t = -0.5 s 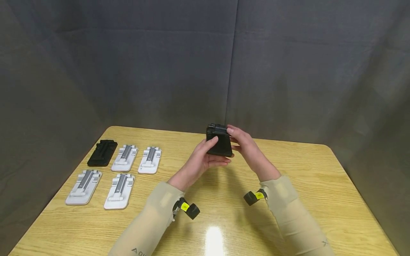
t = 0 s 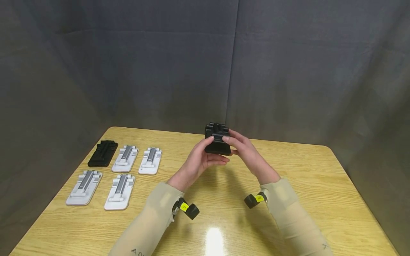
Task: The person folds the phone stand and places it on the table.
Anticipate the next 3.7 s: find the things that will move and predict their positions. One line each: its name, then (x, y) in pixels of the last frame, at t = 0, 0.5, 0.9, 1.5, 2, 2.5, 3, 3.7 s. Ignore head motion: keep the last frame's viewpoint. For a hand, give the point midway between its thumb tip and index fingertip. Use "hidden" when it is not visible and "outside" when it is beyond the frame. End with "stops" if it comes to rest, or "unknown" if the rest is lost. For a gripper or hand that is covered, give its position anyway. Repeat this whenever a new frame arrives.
black folding phone stand: (218, 139) (216, 139) (214, 139) (212, 142) (208, 142) (195, 142) (189, 153) hidden
left hand: (218, 137) (216, 142) (215, 143) (215, 142) (209, 143) (198, 143) (192, 153) unknown
right hand: (226, 133) (224, 137) (222, 139) (221, 143) (219, 147) (226, 145) (235, 141) unknown

